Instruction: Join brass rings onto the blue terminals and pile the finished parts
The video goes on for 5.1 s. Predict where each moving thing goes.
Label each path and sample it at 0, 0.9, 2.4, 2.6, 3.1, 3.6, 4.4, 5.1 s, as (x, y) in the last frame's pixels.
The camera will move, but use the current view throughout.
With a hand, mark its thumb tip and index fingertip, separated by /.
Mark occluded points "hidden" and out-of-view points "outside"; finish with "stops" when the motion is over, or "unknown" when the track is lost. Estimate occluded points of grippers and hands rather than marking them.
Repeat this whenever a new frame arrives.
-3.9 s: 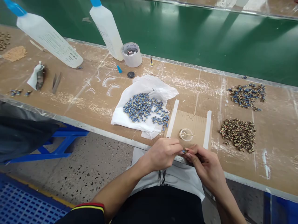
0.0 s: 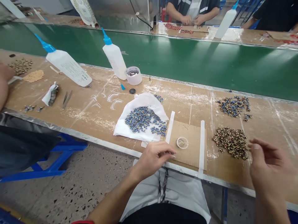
thin wooden toothpick: (184, 144) (183, 141) (184, 153) (184, 153) (184, 153) (186, 143) stops
small brass ring: hidden hidden hidden hidden hidden hidden (219, 149) (187, 155)
left hand: (174, 156)/(177, 156) (179, 160)/(178, 160) (179, 158)/(178, 158) (179, 158)/(179, 158) (179, 157)/(180, 159) (179, 157)/(178, 158) (178, 157)/(178, 158) (177, 154)/(179, 156)
right hand: (250, 145)/(251, 139) (186, 137)/(183, 139) (191, 152)/(189, 150) (190, 153)/(188, 151) (190, 154)/(187, 153) (191, 146)/(189, 144) (222, 152)/(219, 149) (188, 158)/(187, 155)

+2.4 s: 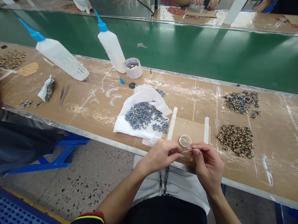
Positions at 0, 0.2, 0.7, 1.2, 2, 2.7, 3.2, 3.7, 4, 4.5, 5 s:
thin wooden toothpick: (187, 151) (187, 151) (187, 152) (190, 142) stops
small brass ring: hidden hidden hidden hidden (223, 148) (190, 153) (186, 154) (186, 155) (182, 155) (180, 157) (184, 154)
left hand: (181, 156)/(181, 157) (181, 156)/(181, 157) (182, 156)/(182, 157) (181, 156)/(180, 156) (180, 156)/(180, 156) (180, 153)/(182, 155) (182, 155)/(181, 157) (180, 154)/(180, 159) (178, 154)/(177, 160) (174, 156)/(175, 161) (181, 159)/(182, 156)
right hand: (194, 151)/(192, 149) (193, 152)/(191, 150) (193, 153)/(190, 152) (195, 144)/(192, 142) (227, 150)/(223, 147) (191, 157)/(190, 154) (188, 159)/(186, 156) (186, 159)/(185, 162) (183, 159)/(183, 165) (182, 159)/(186, 169) (185, 158)/(184, 158)

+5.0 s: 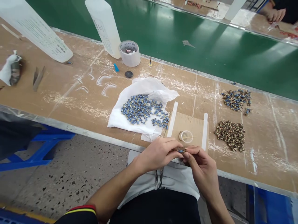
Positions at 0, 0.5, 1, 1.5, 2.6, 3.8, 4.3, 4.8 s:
small blue terminal: (181, 151) (182, 151) (180, 153) (183, 151) (189, 157) hidden hidden hidden
small brass ring: (185, 149) (184, 151) (183, 153) (185, 151) (193, 157) hidden hidden hidden
small blue terminal: hidden hidden hidden hidden hidden (160, 125) (169, 138) (172, 142)
left hand: (182, 155)/(182, 152) (181, 151)/(180, 155) (178, 150)/(179, 157) (182, 151)/(181, 157) (182, 152)/(180, 158) (158, 125)/(160, 125) (167, 139)/(172, 138) (171, 142)/(176, 142)
right hand: (185, 154)/(184, 154) (186, 155)/(183, 155) (185, 154)/(184, 159) (187, 154)/(182, 150) (191, 163)/(189, 162) (252, 147)/(252, 142) (249, 146)/(249, 142) (219, 150)/(218, 144)

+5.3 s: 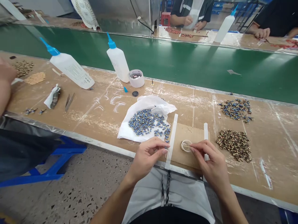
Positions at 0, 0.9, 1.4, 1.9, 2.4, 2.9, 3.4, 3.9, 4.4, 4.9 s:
thin wooden toothpick: (189, 147) (190, 146) (193, 146) (197, 155) (192, 156) (192, 156) (191, 155) (191, 155) (190, 146) (190, 146)
small blue terminal: (168, 148) (185, 161) (185, 158) (187, 158) (186, 157) (186, 158) (186, 157) (186, 157) (183, 154) (184, 154)
left hand: (168, 150)/(171, 148) (187, 164)/(187, 163) (186, 161)/(187, 161) (187, 160)/(187, 161) (187, 159)/(186, 162) (186, 159)/(185, 161) (186, 159)/(185, 162) (185, 159)/(186, 160) (183, 155)/(185, 157) (182, 155)/(185, 156)
right hand: (193, 149)/(190, 148) (192, 143)/(193, 147) (201, 144)/(200, 147) (205, 151)/(202, 152) (199, 152)/(198, 153) (196, 155)/(196, 152) (195, 155)/(195, 153) (197, 152)/(198, 152) (204, 148)/(204, 140) (244, 162)/(241, 158)

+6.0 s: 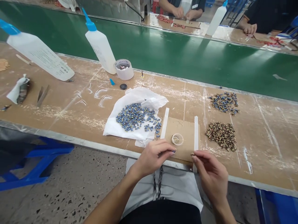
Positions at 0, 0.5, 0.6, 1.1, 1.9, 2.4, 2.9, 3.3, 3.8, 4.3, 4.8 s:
small blue terminal: (175, 151) (176, 152) (176, 153) (176, 156) (176, 156) (177, 155) (178, 157) (176, 156) (177, 155) (197, 157) hidden
small brass ring: (192, 154) (179, 151) (179, 152) (179, 154) (178, 154) (180, 153) (180, 155) (178, 155) (179, 153) (199, 156) hidden
left hand: (173, 152)/(178, 152) (175, 152)/(176, 154) (175, 153)/(176, 155) (173, 153)/(172, 159) (175, 156)/(174, 157) (175, 156)/(176, 158) (175, 155)/(173, 160) (171, 154)/(170, 162) (175, 154)/(172, 161) (165, 142)/(164, 142) (158, 133)/(157, 137)
right hand: (196, 157)/(197, 153) (181, 156)/(180, 152) (181, 156)/(180, 153) (180, 157)/(181, 161) (179, 157)/(180, 161) (183, 157)/(181, 156) (181, 158)/(180, 161) (180, 157)/(178, 161) (180, 156)/(179, 158) (201, 159)/(197, 156) (239, 107)/(243, 102)

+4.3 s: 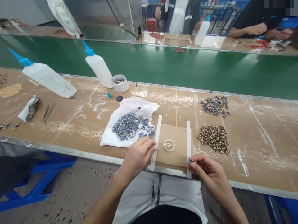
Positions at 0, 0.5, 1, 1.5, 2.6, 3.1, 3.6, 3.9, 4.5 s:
thin wooden toothpick: (171, 146) (171, 146) (171, 146) (171, 146) (172, 147) (181, 151) (174, 157) stops
small blue terminal: hidden hidden (151, 143) (154, 153) (164, 161) (166, 159) stops
left hand: (158, 150)/(157, 150) (150, 141)/(151, 145) (149, 144)/(151, 141) (150, 151)/(156, 152) (163, 161)/(168, 161) (165, 161)/(168, 162) stops
right hand: (192, 165)/(190, 161) (227, 110)/(231, 105) unknown

